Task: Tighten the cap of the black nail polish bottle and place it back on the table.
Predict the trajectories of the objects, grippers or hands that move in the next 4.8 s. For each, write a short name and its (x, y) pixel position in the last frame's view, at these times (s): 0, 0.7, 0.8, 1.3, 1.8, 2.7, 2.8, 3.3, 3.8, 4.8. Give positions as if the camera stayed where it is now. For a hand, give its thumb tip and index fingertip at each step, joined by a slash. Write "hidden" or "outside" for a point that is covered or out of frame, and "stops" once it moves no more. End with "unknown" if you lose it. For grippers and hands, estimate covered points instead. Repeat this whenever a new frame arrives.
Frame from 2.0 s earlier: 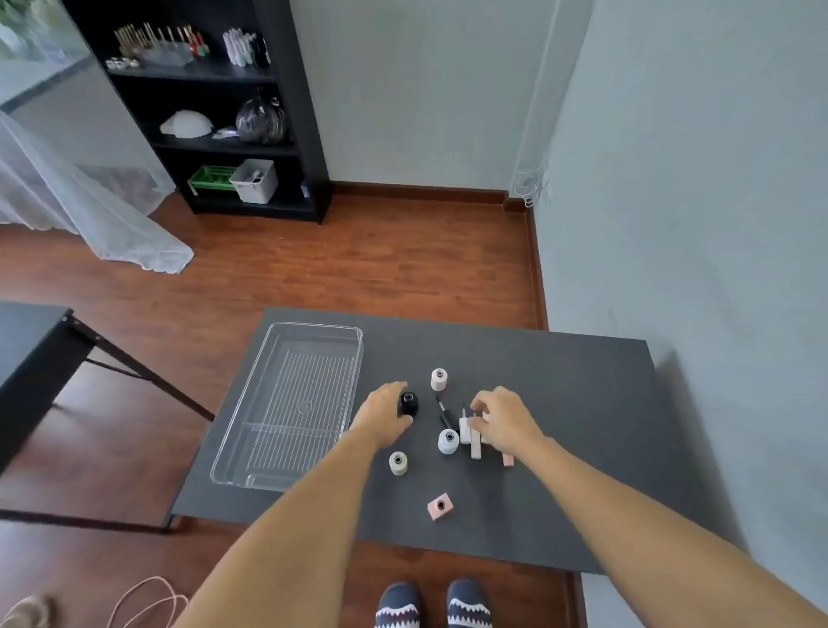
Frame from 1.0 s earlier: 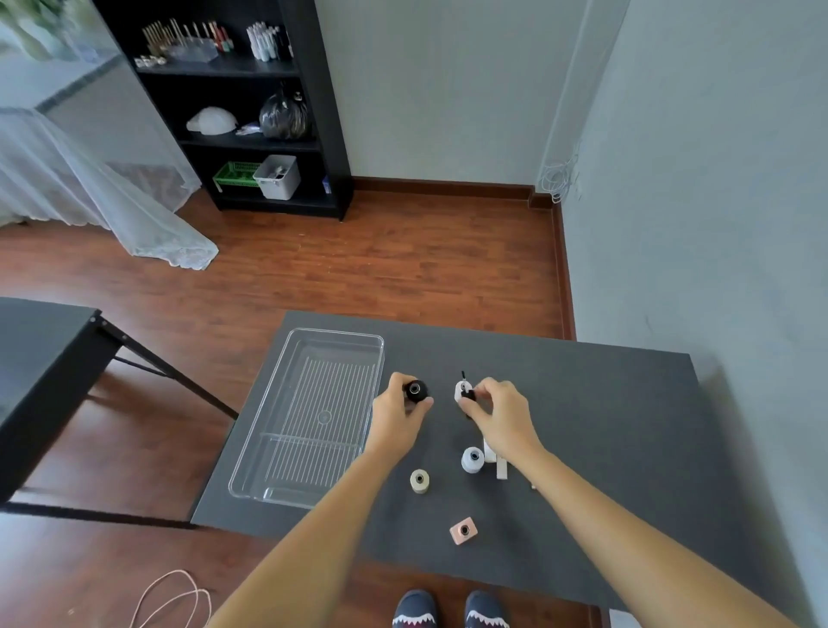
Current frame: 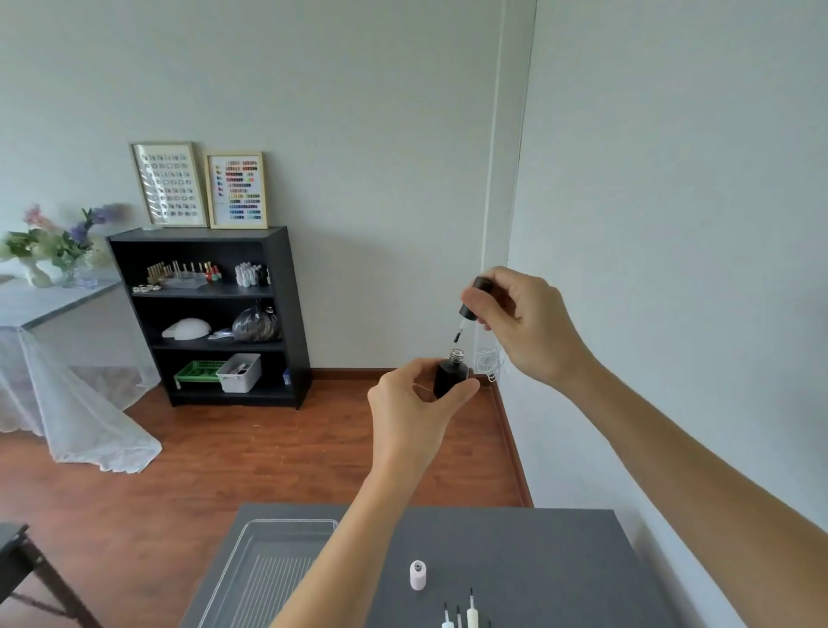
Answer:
black nail polish bottle: (450, 377) (454, 371) (455, 373) (465, 380) (476, 384) (476, 387) (473, 385) (480, 384) (484, 385) (501, 553)
black brush cap: (475, 298) (463, 326) (463, 327) (471, 338) (480, 341) (481, 347) (475, 351) (480, 348) (483, 350) (506, 538)
left hand: (477, 379)/(464, 372) (481, 366)/(466, 356) (484, 367)/(468, 360) (493, 373)/(477, 364) (501, 376)/(483, 367) (500, 380)/(485, 373) (499, 380)/(482, 374) (502, 378)/(485, 371) (503, 384)/(484, 373) (424, 566)/(410, 526)
right hand: (465, 289)/(469, 305) (437, 326)/(469, 332) (435, 327)/(474, 327) (440, 329)/(484, 330) (474, 347)/(460, 321) (454, 345)/(480, 334) (467, 340)/(464, 313) (471, 343)/(468, 314) (472, 352)/(466, 329) (499, 543)/(499, 534)

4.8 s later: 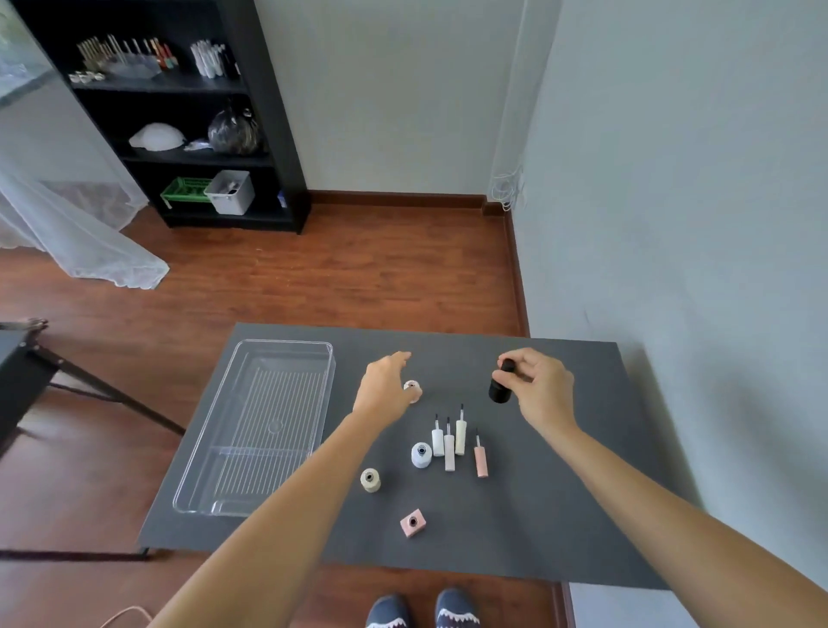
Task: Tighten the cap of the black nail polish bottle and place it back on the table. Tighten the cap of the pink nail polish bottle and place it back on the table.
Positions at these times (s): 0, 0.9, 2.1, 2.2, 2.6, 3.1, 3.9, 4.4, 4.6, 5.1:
black nail polish bottle: (499, 390) (501, 410) hidden hidden (502, 418) stops
black brush cap: (506, 370) (507, 400) stops
pale pink round nail polish bottle: (413, 391) (409, 388) (390, 387) (394, 374) (419, 299) (433, 223) (444, 208) (460, 215) (472, 214) (467, 198)
pale pink brush cap: (449, 452) (449, 452) (460, 415) (466, 392) (501, 241) (488, 99) (464, 139) (482, 146) (489, 145) (486, 134)
left hand: (417, 389)/(405, 354) (416, 400)/(413, 392) (405, 397)/(401, 389) (411, 383)/(406, 376) (446, 304)/(435, 289) (473, 223)/(456, 212) (489, 204)/(463, 192) (503, 212)/(477, 199) (514, 211)/(489, 202) (510, 196)/(486, 187)
right hand: (497, 375)/(499, 367) (499, 410)/(505, 388) (474, 425)/(478, 437) (479, 400)/(481, 412) (528, 225)/(524, 232) (522, 52)/(504, 38) (461, 95)/(472, 99) (447, 132)/(475, 111) (419, 117)/(516, 125) (455, 128)/(475, 98)

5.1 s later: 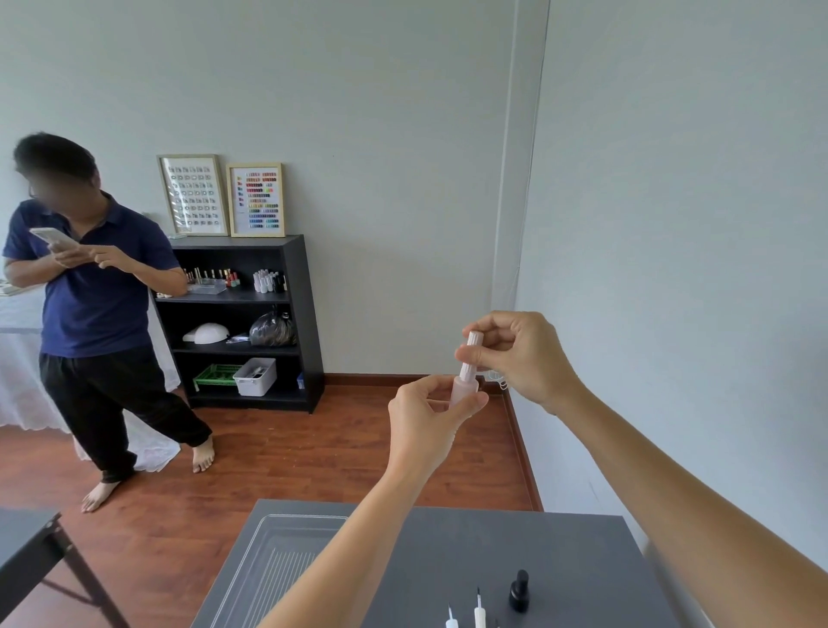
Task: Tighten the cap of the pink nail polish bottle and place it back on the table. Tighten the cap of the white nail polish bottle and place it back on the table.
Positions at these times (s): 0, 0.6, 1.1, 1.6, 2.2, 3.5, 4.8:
pale pink round nail polish bottle: (463, 392) (464, 391) (470, 393) (477, 400) (480, 450) (541, 604) (547, 617)
pale pink brush cap: (471, 356) (472, 355) (477, 357) (482, 363) (485, 417) (548, 584) (552, 595)
white nail polish bottle: outside outside outside outside outside outside (417, 478)
white brush cap: (452, 623) (452, 623) (452, 623) (452, 623) (452, 623) (452, 623) (465, 459)
left hand: (488, 389)/(474, 384) (488, 388)/(474, 384) (493, 392)/(480, 387) (496, 397)/(485, 390) (497, 448)/(489, 438) outside (435, 485)/(425, 474)
right hand: (454, 355)/(463, 340) (464, 352)/(460, 333) (476, 351)/(460, 329) (473, 353)/(467, 342) (476, 404)/(478, 398) (549, 601)/(548, 577) (456, 456)/(468, 466)

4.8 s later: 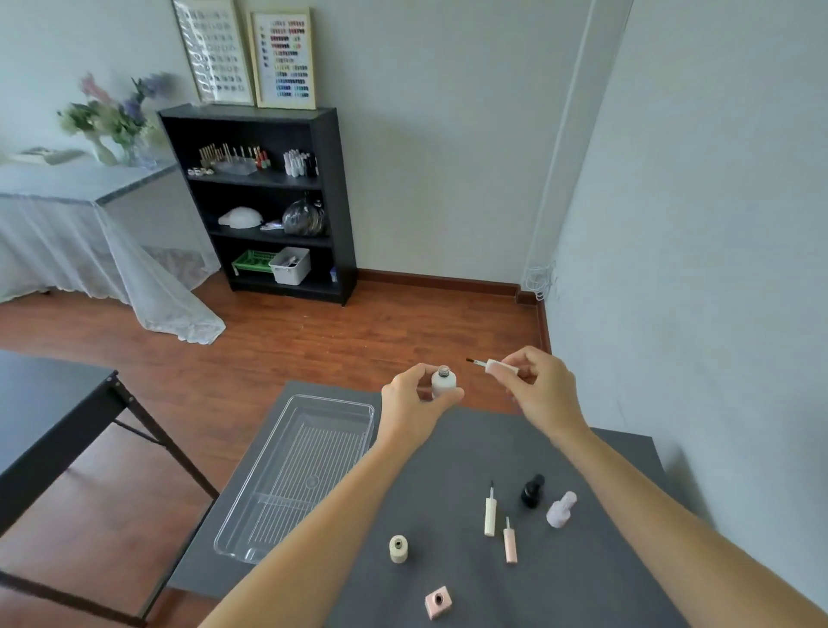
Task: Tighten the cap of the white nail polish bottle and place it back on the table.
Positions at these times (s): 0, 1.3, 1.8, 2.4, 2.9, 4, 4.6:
white nail polish bottle: (444, 382) (498, 275) (504, 278) (512, 283) (514, 286) (524, 291) (520, 319)
white brush cap: (501, 369) (513, 224) (517, 242) (522, 250) (524, 250) (535, 256) (530, 288)
left hand: (462, 390)/(452, 379) (528, 283)/(503, 275) (537, 287)/(510, 275) (542, 291)/(517, 282) (544, 292)/(518, 285) (550, 301)/(528, 292) (541, 328)/(523, 322)
right hand: (489, 365)/(501, 376) (492, 236)/(500, 227) (510, 232)/(499, 223) (508, 238)/(507, 230) (520, 252)/(505, 231) (520, 257)/(525, 241) (516, 291)/(520, 275)

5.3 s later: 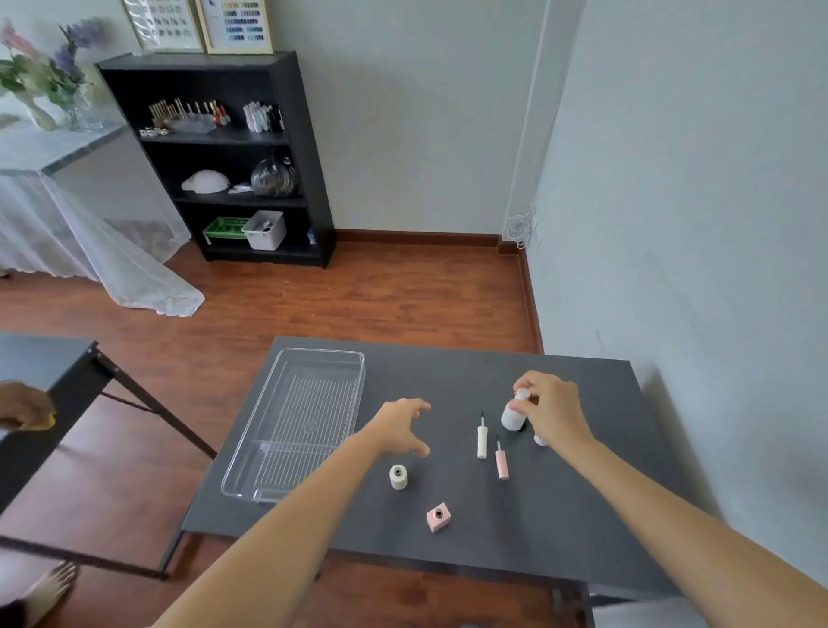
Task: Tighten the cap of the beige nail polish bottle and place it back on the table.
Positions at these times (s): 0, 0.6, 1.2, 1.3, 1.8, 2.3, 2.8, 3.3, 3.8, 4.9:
white nail polish bottle: (514, 416) (524, 480) stops
white brush cap: (521, 396) (532, 469) stops
beige nail polish bottle: (399, 477) (392, 487) (396, 449) (397, 445) (400, 410) (424, 304) (466, 218) (483, 215) (489, 215) (491, 241)
beige brush cap: (481, 442) (481, 442) (460, 444) (461, 443) (453, 409) (499, 264) (535, 144) (521, 141) (505, 173) (506, 204)
left hand: (426, 458)/(425, 410) (390, 515)/(399, 493) (411, 481)/(401, 471) (411, 477)/(401, 469) (415, 438)/(409, 431) (450, 321)/(440, 317) (487, 238)/(471, 244) (502, 236)/(483, 230) (507, 234)/(488, 233) (511, 253)/(495, 249)
right hand: (519, 410)/(517, 403) (544, 479)/(538, 471) (468, 452)/(485, 459) (466, 459)/(485, 466) (463, 424)/(477, 430) (494, 275)/(499, 274) (533, 143)/(526, 133) (513, 139)/(506, 121) (474, 171)/(509, 178) (477, 191)/(523, 204)

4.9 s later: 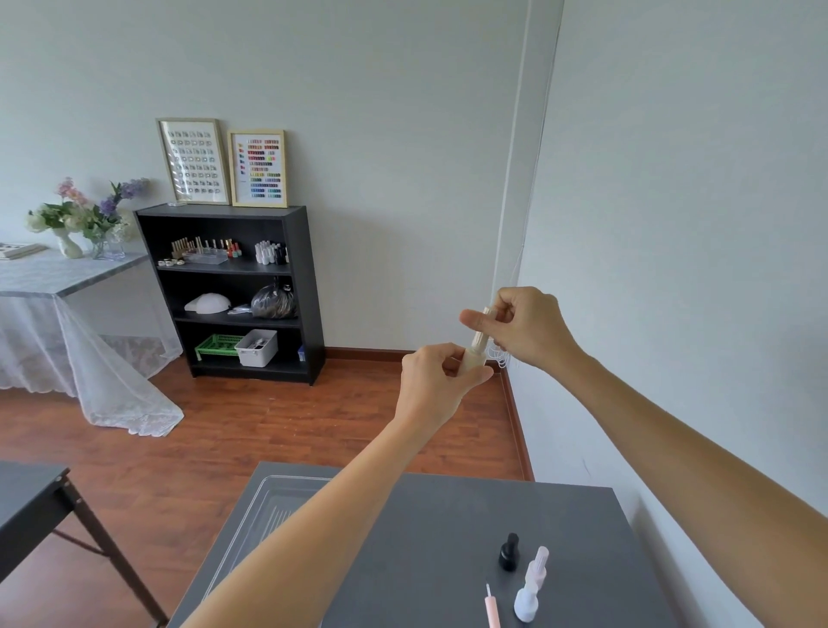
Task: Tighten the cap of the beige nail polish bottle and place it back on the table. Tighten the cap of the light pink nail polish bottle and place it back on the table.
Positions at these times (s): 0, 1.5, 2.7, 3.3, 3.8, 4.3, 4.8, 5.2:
beige nail polish bottle: (471, 363) (473, 366) (455, 563) (454, 571) stops
beige brush cap: (483, 331) (480, 333) (461, 541) (457, 551) stops
pink square nail polish bottle: outside outside outside outside outside (437, 521) (457, 382) (467, 358)
salmon pink brush cap: (492, 611) (492, 611) (492, 611) (492, 611) (481, 590) (491, 482) (503, 343) (492, 293)
left hand: (491, 367)/(477, 363) (489, 370)/(477, 370) outside/(424, 616) outside outside (447, 534)/(447, 526) (470, 391)/(461, 386) (482, 368)/(468, 362)
right hand: (459, 317)/(499, 326) (472, 327)/(473, 318) (460, 551)/(461, 544) (465, 568)/(469, 545) (495, 624)/(497, 606) (493, 479)/(501, 504) (511, 330)/(503, 345) (486, 289)/(486, 298)

